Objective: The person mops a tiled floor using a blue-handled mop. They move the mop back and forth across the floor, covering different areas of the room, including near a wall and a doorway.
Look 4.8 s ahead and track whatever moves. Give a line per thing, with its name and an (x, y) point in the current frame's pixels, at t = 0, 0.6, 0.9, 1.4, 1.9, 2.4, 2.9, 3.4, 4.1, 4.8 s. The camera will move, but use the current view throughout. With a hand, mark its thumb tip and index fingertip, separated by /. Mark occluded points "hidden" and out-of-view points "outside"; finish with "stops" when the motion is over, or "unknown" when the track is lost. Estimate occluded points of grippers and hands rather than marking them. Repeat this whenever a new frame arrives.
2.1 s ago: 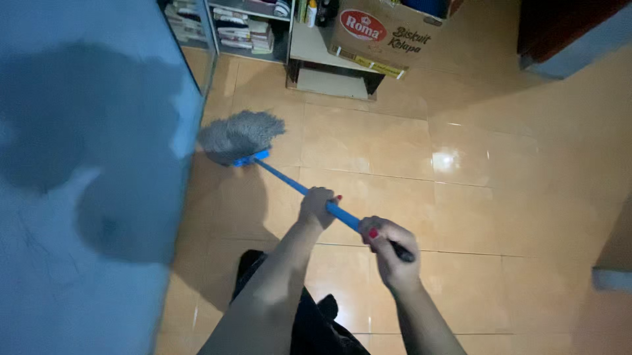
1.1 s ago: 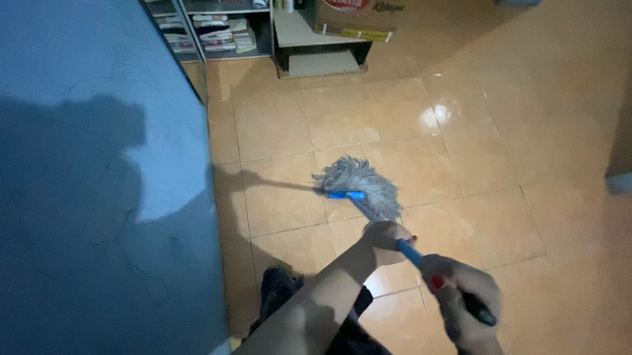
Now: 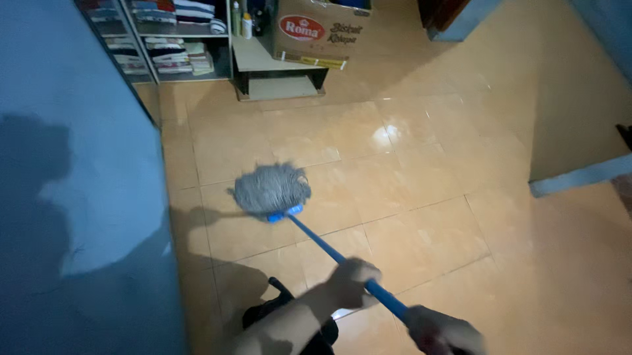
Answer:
blue-handled grey string mop: (287, 213) (327, 191) (335, 151) (336, 182) (314, 222) (189, 188) (112, 187) (74, 233) (130, 148) (150, 282)
left hand: (385, 295)/(364, 290) (389, 271)/(385, 271) (332, 261)/(332, 237) (375, 264)/(373, 224) (413, 287)/(410, 285) (290, 231)/(284, 232) (226, 239)/(213, 248) (185, 240)/(173, 254) (214, 199)/(209, 202) (269, 298)/(254, 308)
right hand: (427, 328)/(426, 338) (423, 305)/(414, 310) (399, 201)/(393, 207) (428, 272)/(419, 271) (500, 301)/(502, 315) (313, 248)/(314, 246) (201, 284)/(182, 286) (60, 335)/(85, 321) (182, 249)/(155, 248) outside

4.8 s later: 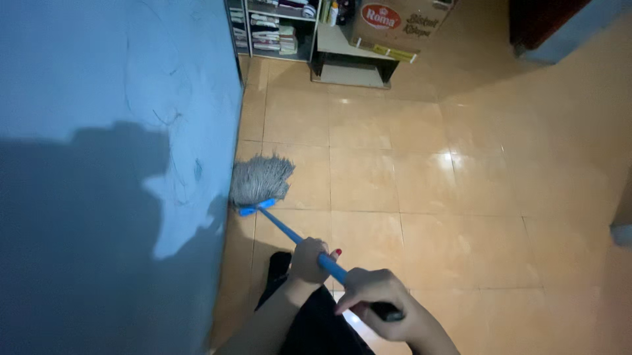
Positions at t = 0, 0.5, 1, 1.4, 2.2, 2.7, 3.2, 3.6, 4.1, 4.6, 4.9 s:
blue-handled grey string mop: (259, 207) (327, 238) (503, 242) (495, 234) (223, 246) (152, 262) (107, 267) (140, 223) (141, 254) (180, 246) (215, 249)
left hand: (339, 254)/(324, 259) (379, 277)/(367, 291) (531, 311)/(517, 315) (540, 310)/(515, 307) (292, 246)/(285, 256) (266, 243)/(257, 247) (142, 323)/(150, 328) (196, 299)/(201, 307) (275, 269)/(260, 265) (281, 248)/(276, 241) (311, 257)/(306, 253)
right hand: (356, 307)/(344, 311) outside outside outside/(582, 349) (304, 319)/(291, 328) (268, 266)/(260, 259) (177, 270)/(183, 257) (208, 250)/(210, 250) (253, 222)/(245, 229) (270, 257)/(276, 260) (333, 271)/(335, 282)

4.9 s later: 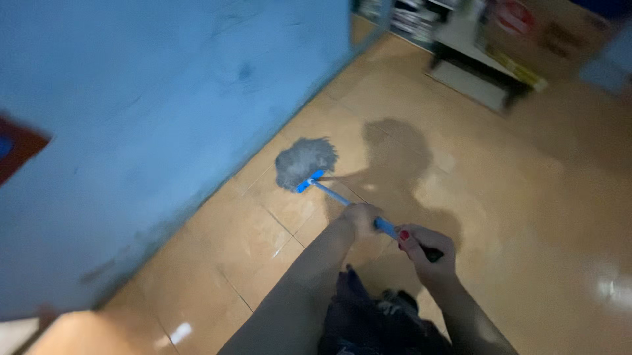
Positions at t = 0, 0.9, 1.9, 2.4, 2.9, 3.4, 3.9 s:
blue-handled grey string mop: (311, 180) (435, 255) (325, 258) (311, 249) (456, 309) (394, 256) (320, 251)
left hand: (379, 232)/(375, 227) (524, 336)/(503, 335) (427, 303)/(424, 298) (390, 316)/(386, 307) outside (477, 323)/(463, 321) (419, 282)/(406, 286)
right hand: (409, 234)/(406, 246) outside outside outside outside outside (475, 335)/outside

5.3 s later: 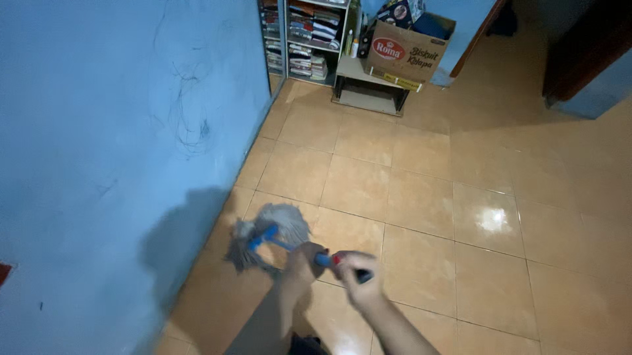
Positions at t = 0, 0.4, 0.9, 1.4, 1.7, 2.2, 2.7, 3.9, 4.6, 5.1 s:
blue-handled grey string mop: (265, 237) (267, 225) (356, 287) (335, 312) (273, 300) (241, 287) (377, 308) (324, 227) (357, 260) (363, 247)
left hand: (327, 253)/(323, 256) (328, 282)/(323, 275) (432, 321)/(418, 326) (418, 342)/(412, 340) (352, 316)/(346, 316) (323, 309)/(318, 313) outside (380, 285)/(368, 286) (450, 309)/(441, 310) (435, 281)/(426, 287)
right hand: (342, 262)/(340, 272) (351, 320)/(355, 329) outside outside (364, 342)/outside outside outside (410, 336)/(413, 349) outside (480, 318)/(479, 341)

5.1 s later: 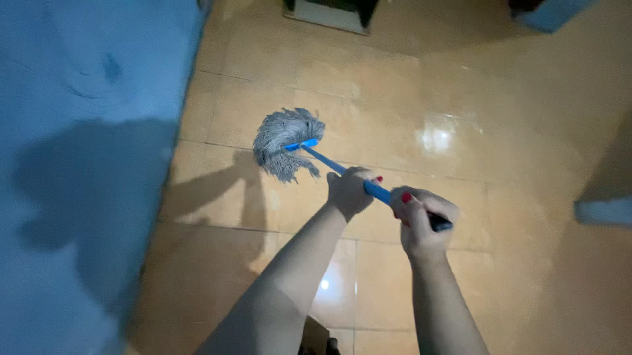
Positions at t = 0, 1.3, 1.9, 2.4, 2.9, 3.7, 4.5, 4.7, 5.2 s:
blue-handled grey string mop: (301, 145) (379, 176) (370, 155) (327, 164) (342, 172) (409, 98) (405, 116) (424, 141) (414, 129)
left hand: (377, 181)/(369, 189) (446, 230)/(435, 235) (427, 207)/(416, 208) (377, 229)/(369, 232) (410, 224)/(398, 228) (441, 158)/(433, 159) (486, 187)/(465, 189) (489, 201)/(473, 207) (459, 192)/(451, 194)
right hand: (411, 199)/(408, 219) (510, 261)/(501, 276) (472, 239)/(461, 253) (409, 282)/(411, 297) (459, 254)/(454, 271) (483, 146)/(470, 159) (551, 190)/(549, 209) (556, 217)/(539, 223) (521, 200)/(509, 214)

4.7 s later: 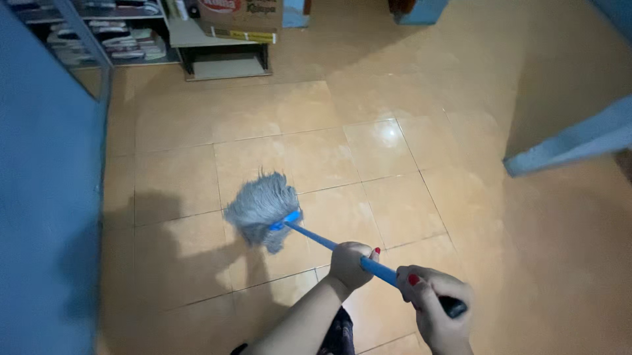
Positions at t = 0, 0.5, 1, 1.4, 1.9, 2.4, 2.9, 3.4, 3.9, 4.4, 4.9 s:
blue-handled grey string mop: (286, 222) (275, 210) (221, 247) (197, 262) (209, 341) (296, 343) (231, 322) outside outside (312, 320) (203, 329)
left hand: (377, 253)/(365, 264) (353, 246)/(347, 249) (333, 255)/(321, 260) (323, 268)/(309, 277) (326, 329)/(315, 341) (405, 345)/(395, 354) (350, 308)/(344, 313) outside (275, 354)/outside (432, 347)/(430, 347) (324, 322)/(322, 325)
right hand: (420, 282)/(408, 294) (383, 275)/(377, 294) (354, 327)/(365, 344) (351, 327)/(357, 339) outside outside outside outside outside outside outside

